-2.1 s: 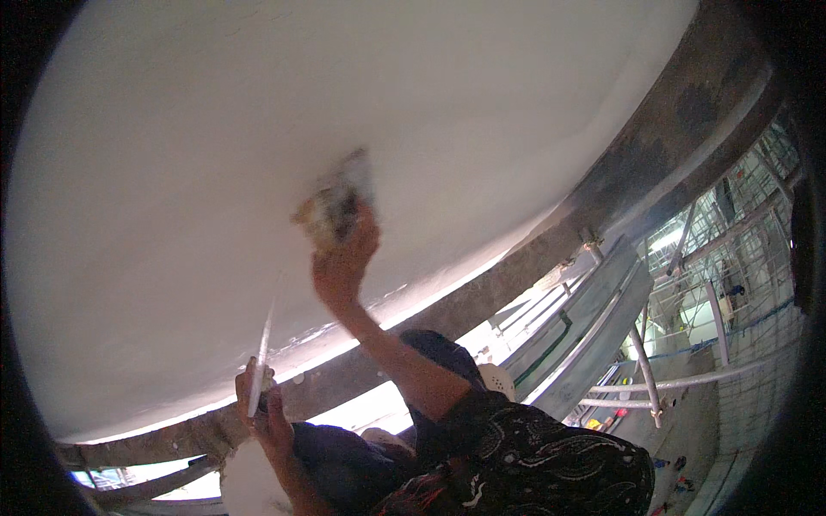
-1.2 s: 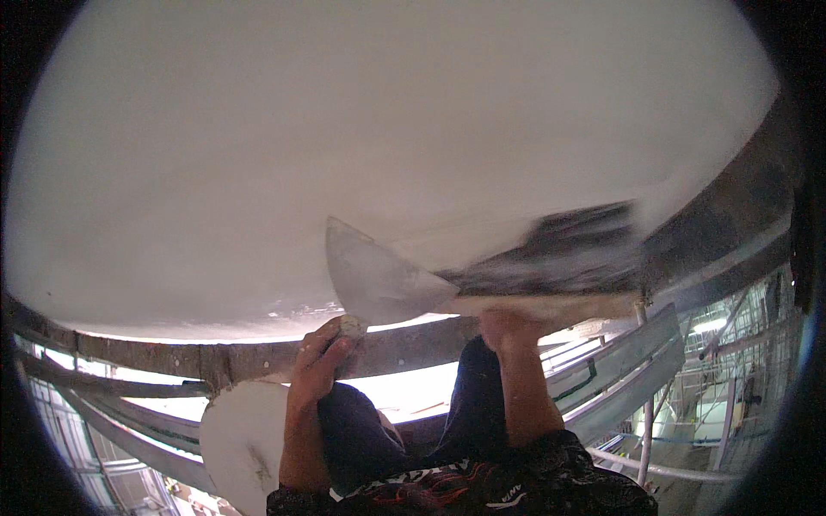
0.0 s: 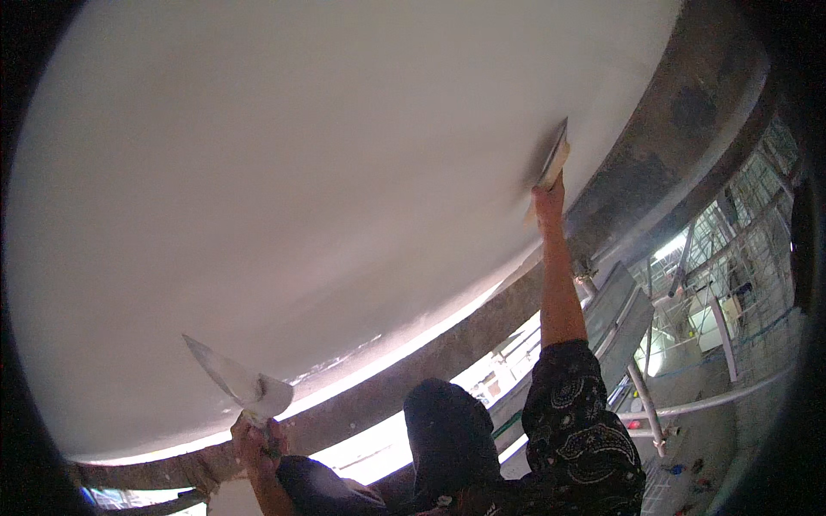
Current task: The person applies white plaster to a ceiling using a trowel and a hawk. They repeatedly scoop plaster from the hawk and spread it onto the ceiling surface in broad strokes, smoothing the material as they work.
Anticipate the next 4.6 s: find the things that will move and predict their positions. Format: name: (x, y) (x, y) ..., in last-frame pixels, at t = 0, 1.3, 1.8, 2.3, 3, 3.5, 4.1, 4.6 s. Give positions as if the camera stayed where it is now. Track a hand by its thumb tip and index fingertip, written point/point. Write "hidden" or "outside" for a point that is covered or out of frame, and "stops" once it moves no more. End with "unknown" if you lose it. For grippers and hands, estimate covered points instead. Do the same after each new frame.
wide skimming blade with wooden grip: (550, 164) (322, 330) (357, 333) (500, 317) (318, 314) (438, 366) (489, 331) (578, 182)
rounded metal putty knife: (245, 387) (219, 412) (235, 386) (323, 401) (355, 447) (252, 381) (339, 375) (294, 379)
left hand: (253, 428)/(264, 417) (221, 461)/(236, 450) (242, 444)/(252, 431) (294, 445)/(308, 436) (306, 478)/(327, 468) (273, 431)/(273, 416) (307, 404)/(304, 382) (284, 411)/(277, 384)
right hand: (536, 188)/(553, 162) (333, 396)/(330, 357) (373, 375)/(369, 353) (520, 252)/(505, 262) (326, 343)/(300, 318) (466, 358)/(447, 330) (525, 330)/(514, 320) (573, 193)/(577, 188)

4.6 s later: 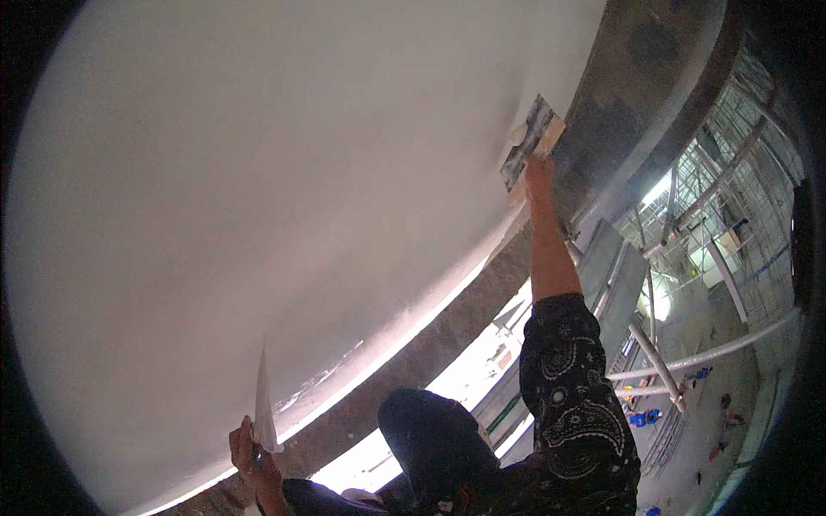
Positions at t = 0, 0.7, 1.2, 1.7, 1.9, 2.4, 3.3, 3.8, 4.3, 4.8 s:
wide skimming blade with wooden grip: (532, 146) (454, 178) (255, 320) (292, 364) (335, 364) (344, 371) (526, 142) (475, 168) (295, 303) (212, 421)
rounded metal putty knife: (263, 410) (258, 456) (218, 467) (205, 449) (239, 429) (234, 400) (253, 415) (254, 438) (217, 468) (184, 489)
left hand: (261, 441)/(247, 418) (250, 459)/(233, 448) (232, 478)/(213, 467) (224, 487)/(230, 478) (242, 474)/(253, 467) (260, 438)/(252, 427) (263, 439)/(244, 419) (257, 459)/(237, 440) (225, 480)/(210, 468) (212, 496)/(205, 490)
right hand: (528, 159)/(532, 153) (436, 211)/(460, 177) (251, 351)/(271, 327) (302, 415)/(292, 404) (341, 400)/(326, 377) (368, 380)/(349, 361) (528, 158)/(533, 152) (459, 198)/(474, 169) (278, 334)/(301, 301) (228, 436)/(224, 412)

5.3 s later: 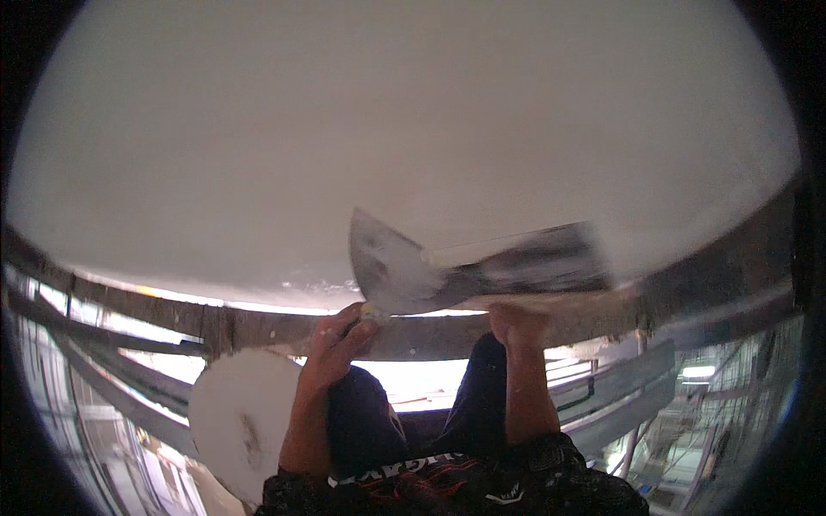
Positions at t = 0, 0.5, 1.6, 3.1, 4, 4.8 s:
wide skimming blade with wooden grip: (529, 264) (525, 274) (524, 272) (444, 349) (628, 312) (665, 247)
rounded metal putty knife: (390, 271) (273, 352) (268, 463) (423, 305) (457, 271) (362, 308)
left hand: (366, 326)/(373, 322) (287, 393)/(294, 390) (285, 473)/(299, 479) (381, 304)/(372, 284) (442, 282)/(437, 279) (365, 316)/(346, 321)
right hand: (486, 301)/(491, 273) (529, 296)/(545, 266) (533, 285)/(555, 266) (500, 331)/(471, 312) (627, 325)/(628, 321) (652, 257)/(662, 247)

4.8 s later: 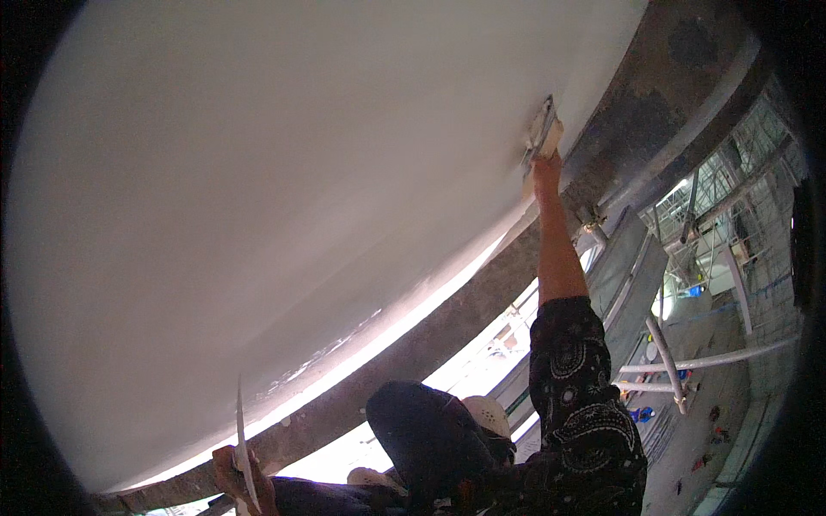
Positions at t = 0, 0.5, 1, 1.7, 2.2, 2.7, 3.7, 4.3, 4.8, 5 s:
wide skimming blade with wooden grip: (542, 138) (452, 207) (227, 365) (349, 354) (334, 373) (571, 129) (424, 204) (212, 370) (273, 365) (285, 401)
rounded metal putty knife: (243, 445) (225, 475) (196, 463) (264, 408) (259, 391) (235, 407) (205, 468) (191, 479) (208, 453) (221, 437)
left hand: (246, 452)/(241, 460) (232, 473)/(217, 469) (217, 464)/(212, 459) (263, 451)/(276, 450) (280, 439)/(277, 432) (240, 444)/(253, 429) (214, 485)/(227, 463) (204, 504)/(224, 488) (227, 490)/(238, 485) (237, 481)/(249, 479)
right hand: (534, 160)/(540, 139) (439, 245)/(451, 215) (234, 383)/(245, 359) (375, 410)/(358, 393) (353, 398)/(325, 367) (562, 146)/(567, 135) (417, 249)/(431, 203) (232, 390)/(225, 364) (303, 406)/(293, 383) (316, 439)/(289, 428)

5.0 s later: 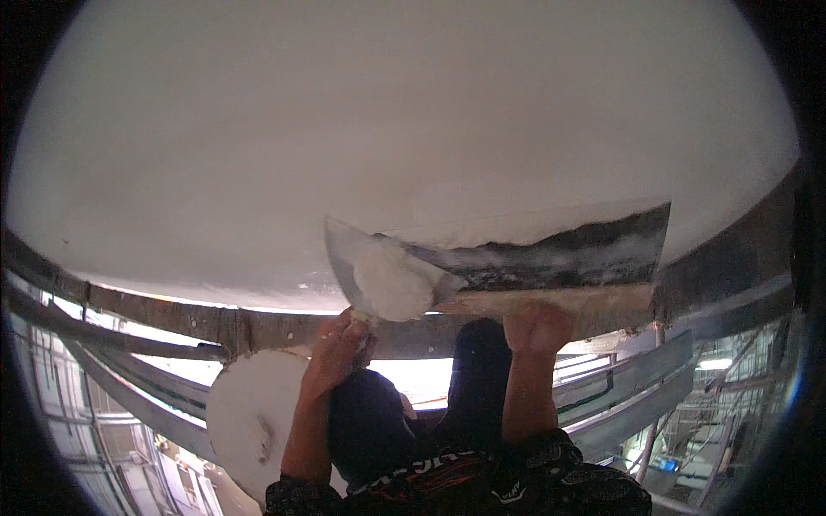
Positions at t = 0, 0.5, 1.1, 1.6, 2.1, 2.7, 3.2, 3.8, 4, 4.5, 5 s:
wide skimming blade with wooden grip: (542, 262) (521, 293) (491, 337) (660, 285) (676, 235) (624, 236) (531, 235) (435, 274) (512, 270) (559, 290) (571, 317)
rounded metal putty knife: (383, 277) (382, 254) (463, 288) (470, 279) (422, 273) (394, 296) (347, 304) (333, 279) (353, 270) (469, 272) (507, 284)
left hand: (361, 327)/(367, 333) (368, 314)/(377, 310) (426, 309)/(438, 277) (443, 302)/(447, 276) (407, 300)/(404, 281) (388, 309)/(380, 292) (345, 321)/(334, 306) (332, 323)/(330, 315) (339, 315)/(350, 319) (435, 298)/(439, 306) (480, 302)/(474, 312)
right hand: (538, 304)/(522, 286) (555, 295)/(539, 278) (532, 324)/(498, 313) (665, 304)/(664, 300) (669, 238)/(675, 233) (608, 249)/(623, 241) (508, 252)/(539, 235) (426, 302)/(438, 283) (501, 310)/(520, 282) (516, 327)/(531, 300) (574, 336)/(578, 327)

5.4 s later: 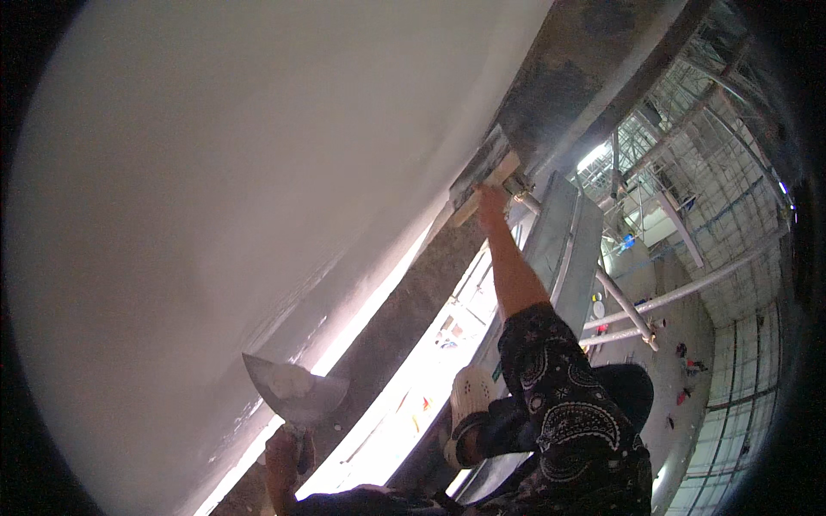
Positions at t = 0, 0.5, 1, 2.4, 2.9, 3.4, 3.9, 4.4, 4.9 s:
wide skimming blade with wooden grip: (483, 173) (481, 126) (501, 135) (286, 320) (259, 409) (341, 386) (429, 249) (478, 128) (406, 206)
rounded metal putty knife: (294, 391) (313, 399) (327, 380) (232, 456) (228, 484) (266, 433) (264, 425) (261, 447) (275, 445)
left hand: (291, 426)/(304, 429) (305, 401)/(311, 406) (314, 398)/(317, 399) (255, 495)/(261, 492) outside/(259, 513) (273, 476)/(289, 474) (288, 465)/(282, 458) (289, 470)/(293, 473) (300, 480)/(298, 482)
right hand: (489, 187)/(495, 177) (472, 139)/(476, 130) (484, 153)/(490, 143) (293, 347)/(291, 310) (273, 437)/(270, 417) (337, 430)/(327, 423) (428, 282)/(430, 267) (478, 141)/(483, 135) (393, 237)/(403, 212)

